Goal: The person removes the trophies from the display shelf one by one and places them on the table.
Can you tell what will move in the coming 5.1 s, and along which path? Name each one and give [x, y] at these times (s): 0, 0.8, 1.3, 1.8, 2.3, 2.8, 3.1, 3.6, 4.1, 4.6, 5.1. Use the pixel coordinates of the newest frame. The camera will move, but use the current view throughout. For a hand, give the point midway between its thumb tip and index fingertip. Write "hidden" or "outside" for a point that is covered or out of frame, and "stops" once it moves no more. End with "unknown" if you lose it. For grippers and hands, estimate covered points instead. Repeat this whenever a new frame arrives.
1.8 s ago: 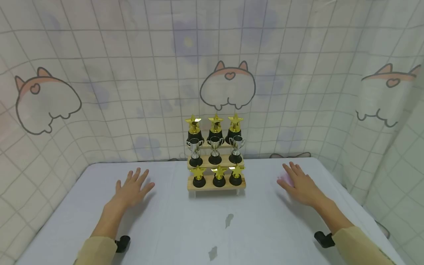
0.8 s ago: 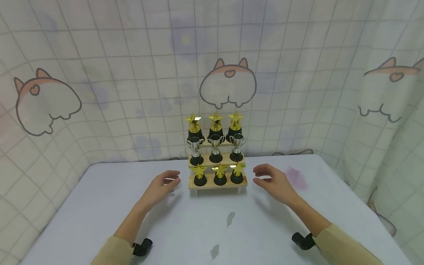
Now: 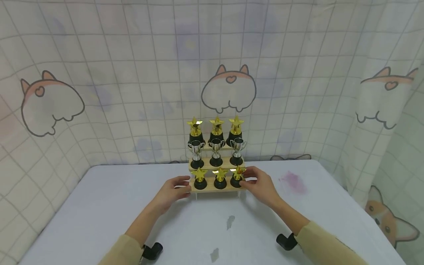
small gold star trophy: [237, 177] [237, 177] [237, 177] [237, 177] [238, 179] [232, 189] [224, 200] [212, 208] [203, 212] [199, 210] [199, 208]
right hand: [240, 175] [236, 177] [236, 177] [236, 178] [237, 180] [231, 189] [223, 198] [213, 207] [205, 211] [200, 208] [200, 206]

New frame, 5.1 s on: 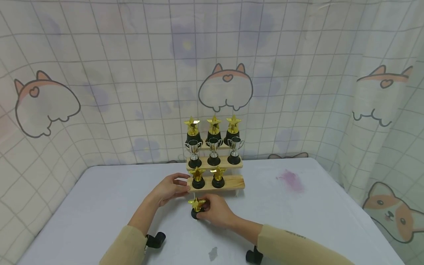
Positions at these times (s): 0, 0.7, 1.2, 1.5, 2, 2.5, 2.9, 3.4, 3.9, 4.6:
small gold star trophy: [218, 177] [218, 177] [218, 177] [218, 177] [218, 177] [218, 177] [218, 177] [218, 178] [218, 179] [219, 187]
right hand: [198, 205] [197, 205] [204, 204] [211, 197] [221, 185] [222, 177] [219, 178] [217, 179] [217, 180] [219, 188]

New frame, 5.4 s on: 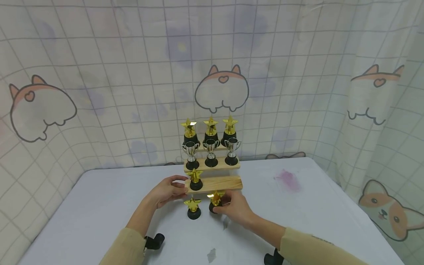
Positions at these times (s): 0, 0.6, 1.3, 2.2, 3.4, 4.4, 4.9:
right hand: [214, 202] [214, 205] [215, 204] [225, 185] [201, 179] stops

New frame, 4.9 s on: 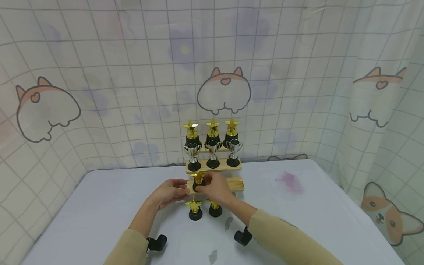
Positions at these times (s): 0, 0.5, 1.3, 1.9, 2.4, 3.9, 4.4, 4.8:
small gold star trophy: [198, 181] [204, 181] [220, 182] [229, 187] [234, 195] [234, 203] stops
right hand: [199, 181] [204, 181] [219, 183] [228, 187] [233, 196] [232, 203] [238, 202] [246, 190]

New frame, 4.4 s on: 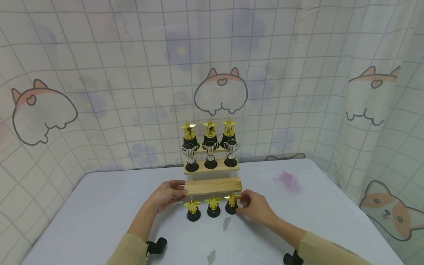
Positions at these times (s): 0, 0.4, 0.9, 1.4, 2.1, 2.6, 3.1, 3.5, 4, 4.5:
silver cup trophy: [231, 153] [231, 153] [231, 153] [231, 153] [231, 153] [231, 153] [231, 154] [232, 155] [235, 157] [237, 161]
right hand: [236, 202] [244, 190] [242, 167] [236, 158] [231, 155] [230, 156] [230, 156] [230, 158] [233, 160] [234, 165]

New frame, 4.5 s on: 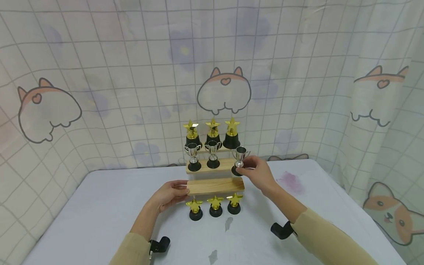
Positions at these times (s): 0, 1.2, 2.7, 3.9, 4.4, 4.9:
silver cup trophy: [239, 161] [238, 179] [216, 205] [202, 215] [200, 218] [199, 221]
right hand: [237, 165] [236, 182] [215, 207] [202, 215] [200, 218] [199, 222]

